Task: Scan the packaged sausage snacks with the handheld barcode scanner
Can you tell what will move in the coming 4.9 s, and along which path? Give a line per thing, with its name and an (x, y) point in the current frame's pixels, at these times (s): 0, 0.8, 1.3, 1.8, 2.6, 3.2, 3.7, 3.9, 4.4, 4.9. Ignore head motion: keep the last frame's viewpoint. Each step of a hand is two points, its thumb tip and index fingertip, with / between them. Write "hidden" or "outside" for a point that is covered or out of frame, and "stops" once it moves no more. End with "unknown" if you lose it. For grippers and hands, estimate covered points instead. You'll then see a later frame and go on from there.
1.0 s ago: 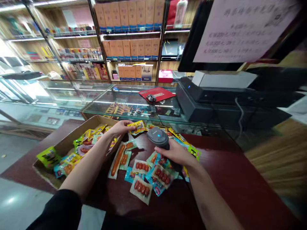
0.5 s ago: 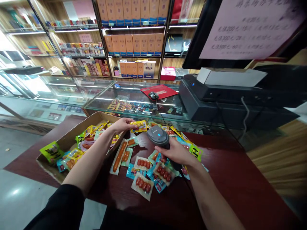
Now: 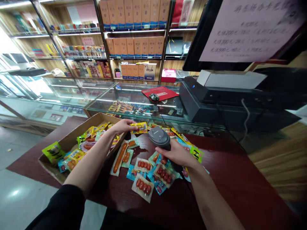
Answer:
handheld barcode scanner: (160, 138) (152, 145) (152, 144) (156, 141) (163, 135) (159, 139) (157, 139) (159, 138) (159, 138) (155, 141)
small yellow sausage packet: (140, 128) (104, 129) (104, 136) stops
small green sausage packet: hidden (138, 130) (138, 130) (138, 130) (143, 131) (143, 123) (144, 123) (144, 123) (144, 123) (117, 117)
left hand: (139, 129)/(138, 127) (99, 134)/(100, 131) (92, 136)/(94, 133) (142, 127)/(143, 125) (139, 135)/(142, 131) (143, 123)/(141, 121) (142, 124)/(141, 120) (142, 124)/(140, 121) (142, 126)/(140, 121) (116, 120)/(112, 118)
right hand: (155, 149)/(154, 142) (147, 158)/(150, 156) (146, 157)/(152, 155) unknown

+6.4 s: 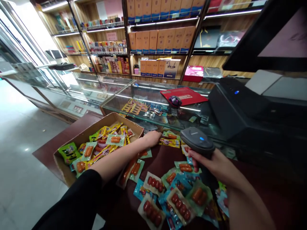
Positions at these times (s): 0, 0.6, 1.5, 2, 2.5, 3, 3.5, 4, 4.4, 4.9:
handheld barcode scanner: (198, 142) (166, 153) (166, 180) (169, 181) (144, 174) (162, 189) (155, 179) (129, 171) (117, 179) (117, 178)
long yellow sausage packet: (169, 142) (123, 153) (135, 174) (128, 170) (39, 213) (47, 224) stops
long yellow sausage packet: (127, 172) (127, 172) (127, 172) (127, 172) (127, 172) (126, 168) (118, 170) (100, 140) (92, 143) (88, 146)
left hand: (159, 141)/(161, 140) (133, 160)/(127, 152) (140, 180)/(130, 175) (135, 176)/(125, 169) (55, 168)/(62, 153) (123, 184)/(127, 175) (122, 179)/(119, 170) (104, 141)/(106, 135) (98, 141)/(100, 135) (97, 144)/(100, 135)
right hand: (187, 152)/(189, 156) (156, 171)/(165, 176) (157, 208)/(166, 212) (157, 213)/(167, 207) (126, 205)/(144, 202) (145, 215)/(156, 221) (138, 205)/(151, 204) (118, 191)/(131, 189) (109, 199)/(120, 197) (108, 200)/(120, 199)

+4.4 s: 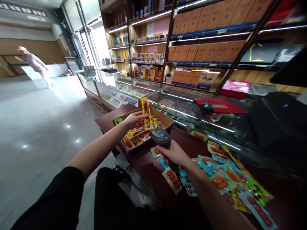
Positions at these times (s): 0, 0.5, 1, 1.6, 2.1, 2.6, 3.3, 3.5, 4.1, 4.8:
handheld barcode scanner: (161, 137) (161, 137) (161, 137) (172, 132) (194, 131) (188, 132) (175, 138) (175, 138) stops
long yellow sausage packet: (147, 114) (146, 114) (140, 115) (136, 139) stops
small green sausage packet: (156, 151) (156, 151) (156, 151) (156, 151) (159, 151) (160, 139) (155, 123) (156, 122) (153, 121) (139, 119)
left hand: (150, 115)/(148, 113) (149, 116)/(148, 113) (144, 117)/(142, 116) (135, 121)/(135, 118) (164, 154)/(164, 152) (165, 144)/(164, 140) (157, 129)/(155, 122) (157, 126)/(154, 122) (156, 123)/(154, 121) (139, 115)/(138, 113)
right hand: (155, 146)/(161, 149) (154, 146)/(160, 150) (154, 145)/(160, 149) (163, 140)/(168, 145) (183, 139)/(185, 145) (178, 141)/(182, 145) (167, 148)/(172, 150) (167, 147)/(173, 151) (167, 148)/(173, 152) (165, 147)/(171, 151)

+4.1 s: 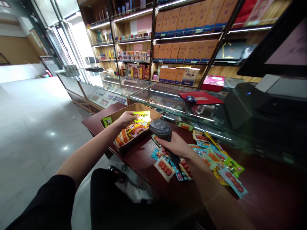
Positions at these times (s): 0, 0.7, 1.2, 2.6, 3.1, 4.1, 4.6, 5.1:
handheld barcode scanner: (161, 130) (160, 130) (168, 124) (172, 124) (166, 127) (166, 127) (183, 128) (207, 167)
small green sausage packet: (142, 116) (128, 115) hidden hidden hidden hidden hidden hidden
small green sausage packet: (156, 140) (156, 140) (156, 140) (155, 116) (152, 115) (133, 110) hidden hidden
left hand: (144, 118)/(142, 116) (127, 112)/(126, 110) (147, 120)/(147, 118) (154, 117)/(153, 114) (153, 117)/(151, 114) (134, 113)/(132, 110) (144, 127)/(144, 125) (163, 180)/(172, 169)
right hand: (156, 139)/(162, 143) (153, 139)/(160, 142) (160, 133)/(166, 137) (165, 132)/(169, 134) (159, 136)/(164, 137) (159, 137)/(164, 139) (173, 137)/(177, 141) (192, 174)/(195, 180)

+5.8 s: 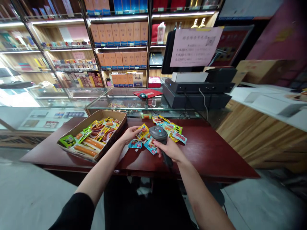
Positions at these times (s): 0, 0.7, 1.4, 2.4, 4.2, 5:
handheld barcode scanner: (159, 134) (150, 115) (148, 118) (149, 116) (152, 122) (144, 115)
yellow mini-sausage packet: (141, 132) (139, 109) (139, 110) (98, 115) (97, 129) (97, 129)
blue sausage packet: (135, 144) (135, 144) (135, 144) (135, 144) (142, 114) (136, 105)
left hand: (143, 129)/(144, 127) (141, 108)/(137, 109) (142, 108)/(140, 107) (101, 114)/(95, 110) (143, 112)/(143, 112) (136, 102)/(136, 102)
right hand: (152, 141)/(154, 144) (148, 121)/(147, 118) (146, 123)/(145, 122) (144, 124)/(148, 127) (148, 124)/(149, 126) (141, 121)/(141, 120)

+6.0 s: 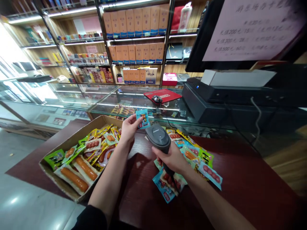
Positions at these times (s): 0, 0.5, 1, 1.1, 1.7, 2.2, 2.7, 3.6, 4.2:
handheld barcode scanner: (158, 137) (159, 136) (177, 129) (184, 127) (184, 127) (169, 137) (162, 142) (161, 143) (157, 148)
blue sausage packet: (142, 119) (121, 142) (95, 171) stops
yellow mini-sausage packet: (151, 135) (151, 135) (151, 135) (151, 135) (154, 135) (147, 131) (143, 124) (143, 126) hidden
left hand: (143, 117)/(142, 114) (80, 125)/(75, 119) (143, 124)/(141, 120) (152, 125)/(150, 122) (152, 137)/(153, 134) (149, 131)/(149, 127) (145, 124)/(144, 121) (145, 126)/(144, 122) (88, 135)/(87, 130)
right hand: (151, 148)/(154, 148) (150, 147)/(155, 151) (166, 138)/(169, 144) (173, 135)/(174, 141) (175, 136)/(179, 142) (164, 148)/(168, 151) (158, 155)/(161, 154) (158, 155)/(157, 149) (152, 162)/(160, 162)

